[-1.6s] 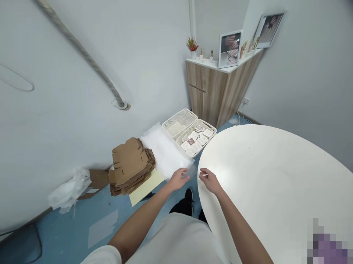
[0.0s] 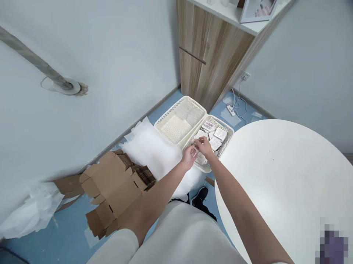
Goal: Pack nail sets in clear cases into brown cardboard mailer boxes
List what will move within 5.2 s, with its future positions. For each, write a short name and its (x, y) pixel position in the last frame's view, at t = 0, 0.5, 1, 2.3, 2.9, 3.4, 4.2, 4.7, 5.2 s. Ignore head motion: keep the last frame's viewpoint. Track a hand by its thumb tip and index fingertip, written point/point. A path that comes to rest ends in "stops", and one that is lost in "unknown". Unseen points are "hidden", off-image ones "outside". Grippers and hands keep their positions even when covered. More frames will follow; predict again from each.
clear case of dark red press-on nails: (196, 146) (211, 159) (260, 217) (251, 218) (236, 201) (232, 185) (228, 173) stops
left hand: (194, 147)/(195, 146) (205, 161)/(204, 157) (247, 215)/(244, 207) (244, 224)/(248, 210) (228, 204)/(230, 191) (224, 191)/(225, 177) (221, 179)/(222, 166) stops
right hand: (198, 140)/(199, 140) (217, 163)/(218, 162) (265, 232)/(263, 224) (247, 225)/(252, 208) (236, 212)/(242, 196) (230, 197)/(237, 184) (227, 183)/(235, 173) (228, 184)/(236, 174) (231, 190)/(237, 179)

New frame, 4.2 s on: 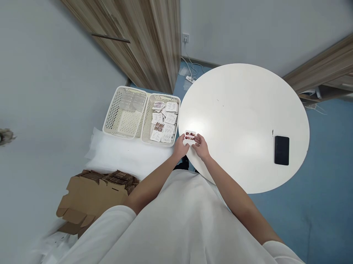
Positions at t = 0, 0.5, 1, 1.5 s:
left hand: (187, 145)/(184, 134) (187, 145)/(184, 134) (187, 146)/(183, 136) (190, 155)/(187, 148)
right hand: (193, 146)/(197, 134) (192, 145)/(197, 134) (196, 149)/(199, 138) (207, 156)/(205, 149)

